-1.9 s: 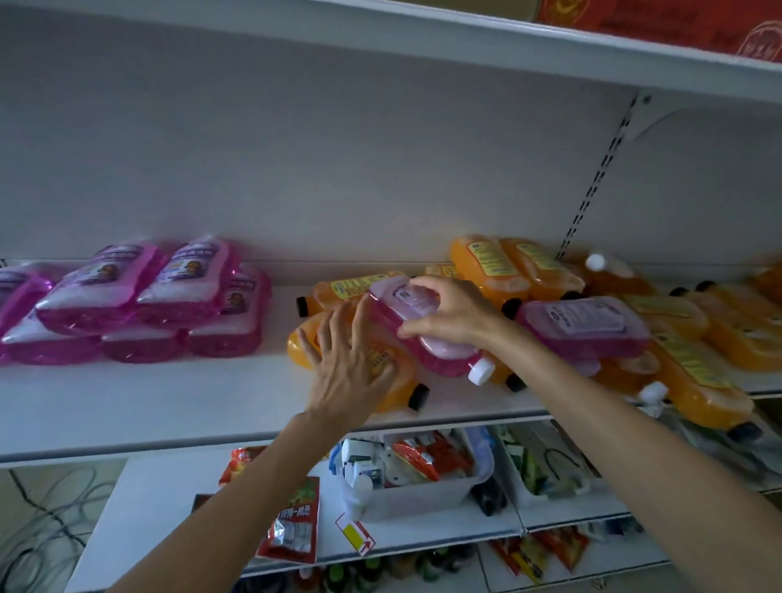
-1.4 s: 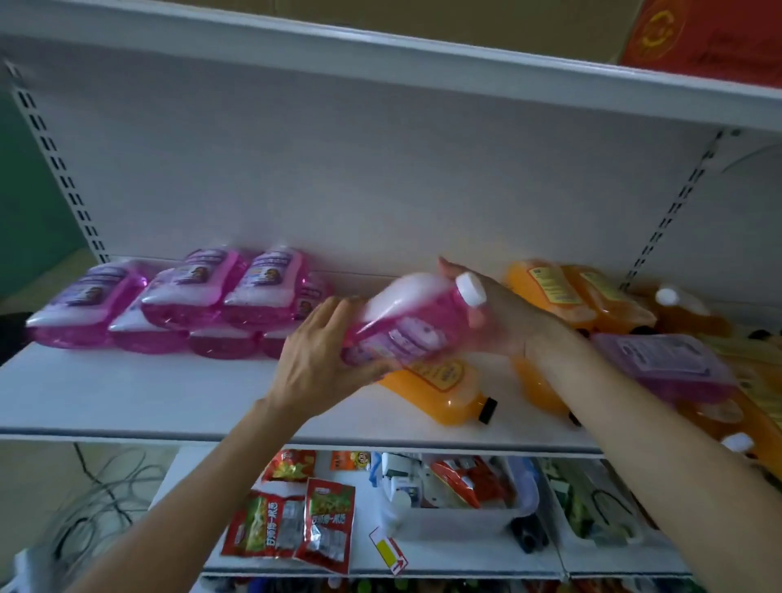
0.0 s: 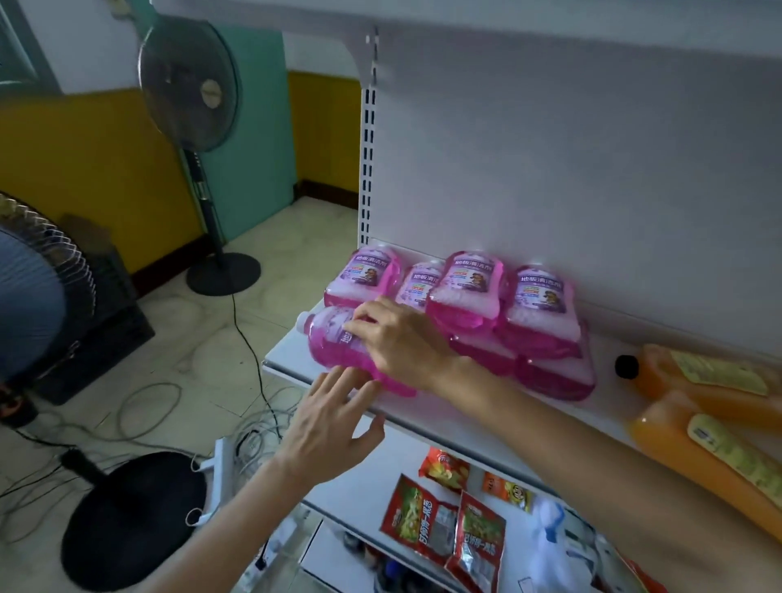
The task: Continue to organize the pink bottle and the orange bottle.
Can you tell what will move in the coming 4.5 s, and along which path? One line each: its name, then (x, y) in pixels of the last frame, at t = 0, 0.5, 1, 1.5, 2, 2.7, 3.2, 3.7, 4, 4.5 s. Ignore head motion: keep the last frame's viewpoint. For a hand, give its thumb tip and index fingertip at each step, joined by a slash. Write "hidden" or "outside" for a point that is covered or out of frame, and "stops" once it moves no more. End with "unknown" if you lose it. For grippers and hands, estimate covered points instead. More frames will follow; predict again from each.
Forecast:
orange bottle with black cap: (721, 462) (721, 462) (723, 471) outside outside outside outside stops
orange bottle with black cap: (709, 380) (709, 380) (709, 380) (709, 380) (709, 380) (709, 380) (711, 380) (754, 372) (764, 409) (762, 447)
left hand: (380, 410)/(382, 387) (594, 461)/(609, 432) (738, 517)/(711, 421) outside/(781, 452) outside outside (687, 424)/(696, 421) (769, 458)/(725, 355) outside/(748, 367) outside/(734, 404)
right hand: (375, 343)/(355, 331) (593, 327)/(573, 308) (735, 548)/(753, 434) outside outside outside (699, 402)/(688, 344) outside/(774, 335) (777, 387)/outside outside

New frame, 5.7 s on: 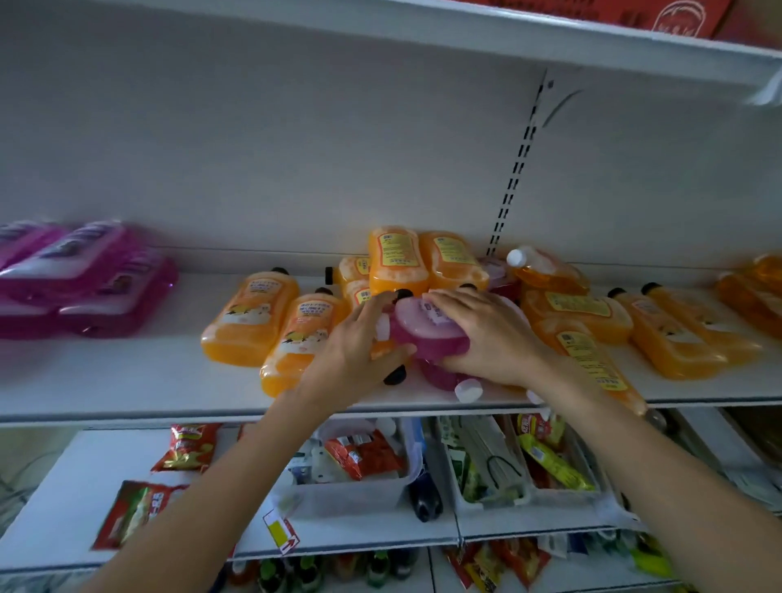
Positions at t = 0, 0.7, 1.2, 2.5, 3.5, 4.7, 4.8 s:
pink bottle with white cap: (446, 328) (224, 291) (74, 352) (36, 359) stops
pink bottle with white cap: (447, 373) (447, 373) (447, 373) (447, 373) (478, 349) (71, 240) (32, 238)
left hand: (415, 347)/(399, 293) (213, 338)/(147, 237) (21, 387)/(3, 298) (171, 362)/(190, 334) (471, 355)/(458, 319) outside outside
right hand: (428, 358)/(420, 283) (184, 250)/(202, 241) (13, 356)/(76, 280) (259, 300)/(262, 291) (481, 287)/(491, 288) outside/(25, 170) outside

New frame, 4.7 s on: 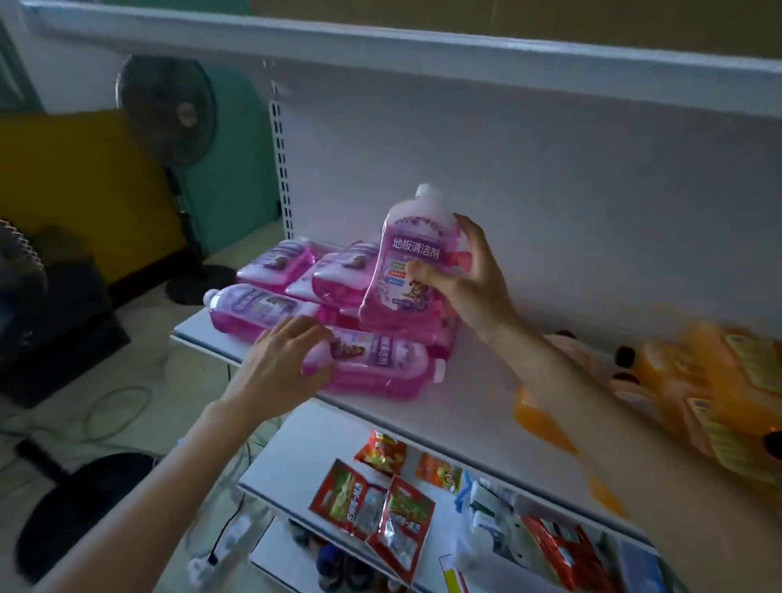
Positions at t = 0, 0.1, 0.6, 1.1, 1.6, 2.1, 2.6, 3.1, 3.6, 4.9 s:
pink bottle with white cap: (411, 265) (379, 255) (316, 249) (320, 255) stops
orange bottle with black cap: (745, 373) (745, 373) (745, 373) (745, 373) (745, 373) (745, 373) outside outside (741, 372) (616, 344)
left hand: (335, 361)/(331, 347) (330, 362)/(323, 336) (289, 339)/(288, 310) (308, 314)/(311, 297) (601, 399)/(597, 374) (763, 462)/(747, 413) (730, 441)/(720, 350) outside/(765, 349) (770, 421)/(709, 339) (652, 341)/(592, 296)
right hand: (403, 264)/(442, 217) (361, 246)/(403, 209) (284, 224)/(308, 215) (311, 224)/(331, 212) (657, 334)/(660, 318) outside/(762, 373) outside outside (745, 377)/outside (631, 326)/(661, 291)

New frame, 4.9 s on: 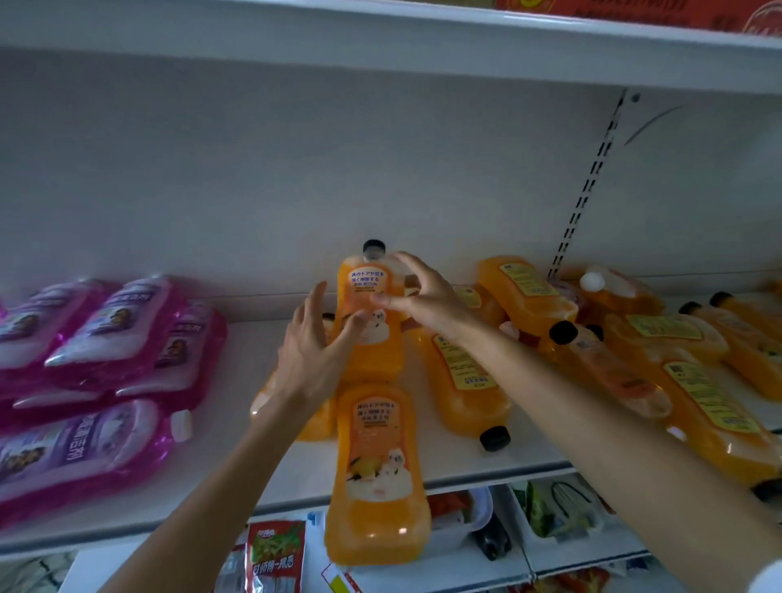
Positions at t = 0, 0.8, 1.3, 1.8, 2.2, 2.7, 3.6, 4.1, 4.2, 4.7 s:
orange bottle with black cap: (376, 471) (382, 384) stops
orange bottle with black cap: (369, 312) (424, 251) (345, 363) (337, 356) stops
orange bottle with black cap: (466, 377) (466, 377) (466, 377) (466, 377) (488, 384) (549, 364) (550, 356) (535, 367) (533, 375) (553, 390)
left hand: (366, 309)/(326, 275) (413, 343)/(397, 328) (369, 338)/(375, 306) (441, 392)/(460, 366) (478, 423)/(494, 367) (572, 368)/(514, 333) (554, 401)/(486, 332) (527, 387)/(468, 342) (525, 392)/(476, 352) (521, 388)/(490, 361)
right hand: (367, 293)/(388, 249) (428, 235)/(466, 192) (357, 324)/(373, 297) (484, 392)/(439, 363) (510, 435)/(463, 375) (560, 315)/(539, 299) (513, 378)/(537, 296) (490, 360)/(493, 289) (487, 362)/(484, 297) (535, 336)/(524, 312)

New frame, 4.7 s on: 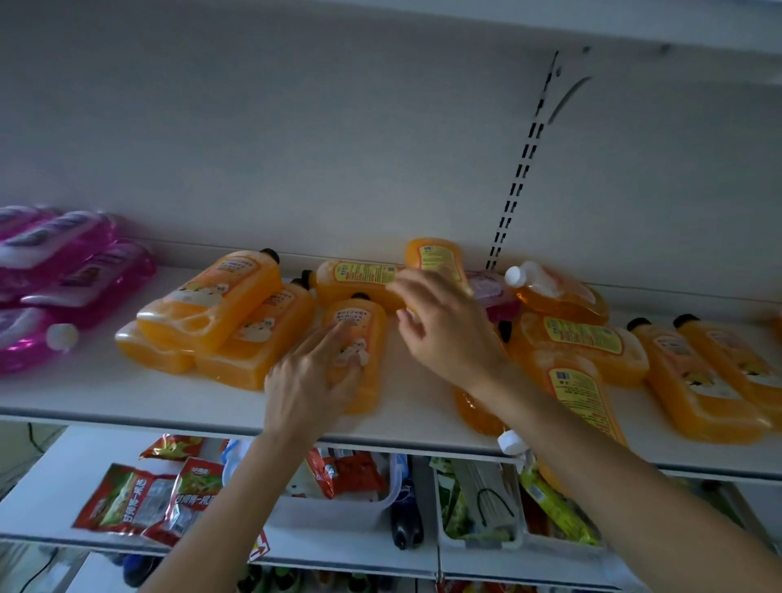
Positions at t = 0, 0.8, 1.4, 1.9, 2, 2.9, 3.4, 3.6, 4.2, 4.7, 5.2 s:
pink bottle with white cap: (490, 293) (490, 293) (490, 293) (490, 293) (490, 293) (479, 297) (488, 271) (472, 254) (191, 236) (136, 230) (162, 272)
orange bottle with black cap: (351, 352) (315, 352) (315, 352) (315, 352) (309, 358) (307, 366) stops
orange bottle with black cap: (436, 271) (425, 276) (428, 335) (407, 384) (404, 390) (397, 376) (397, 376) (392, 370) stops
left hand: (359, 355)/(355, 330) (419, 338)/(374, 250) (451, 371)/(407, 274) (428, 385)/(391, 309) (426, 385)/(400, 320) (406, 360)/(399, 324) (404, 346)/(396, 326) (412, 327)/(378, 277) (213, 307)/(132, 227) (125, 323)/(110, 284) (139, 349)/(148, 326)
right hand: (396, 310)/(391, 284) (430, 225)/(466, 165) (409, 319)/(426, 254) (396, 346)/(404, 292) (394, 351)/(396, 309) (435, 318)/(427, 285) (479, 263)/(492, 225) (490, 234)/(494, 202) (180, 231)/(257, 155) (137, 223)/(164, 170) (159, 258)/(180, 224)

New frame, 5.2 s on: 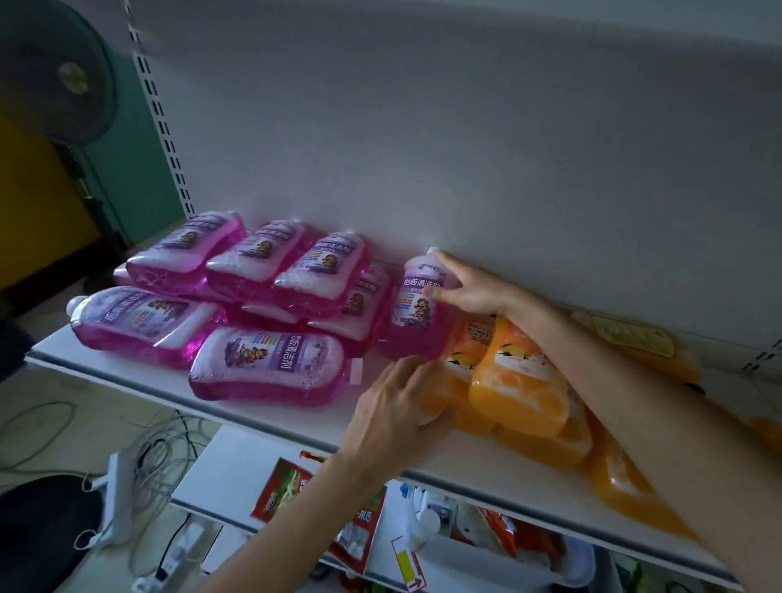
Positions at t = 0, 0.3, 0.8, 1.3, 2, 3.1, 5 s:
pink bottle with white cap: (418, 306) (412, 321) (412, 321) (412, 321) (412, 321) (412, 321) hidden
orange bottle with black cap: (459, 369) (459, 369) (502, 348) (530, 352) (538, 361) (538, 361) hidden
orange bottle with black cap: (522, 373) (522, 373) (567, 380) (647, 374) (641, 371) (641, 371) hidden
orange bottle with black cap: outside outside outside outside (762, 507) (780, 505) hidden
left hand: (458, 408)/(445, 376) (469, 410)/(465, 382) (512, 393)/(515, 385) (565, 381)/(522, 361) outside outside outside
right hand: (420, 291)/(427, 254) (432, 283)/(439, 263) (510, 328)/(517, 323) (578, 319)/(576, 305) outside outside outside

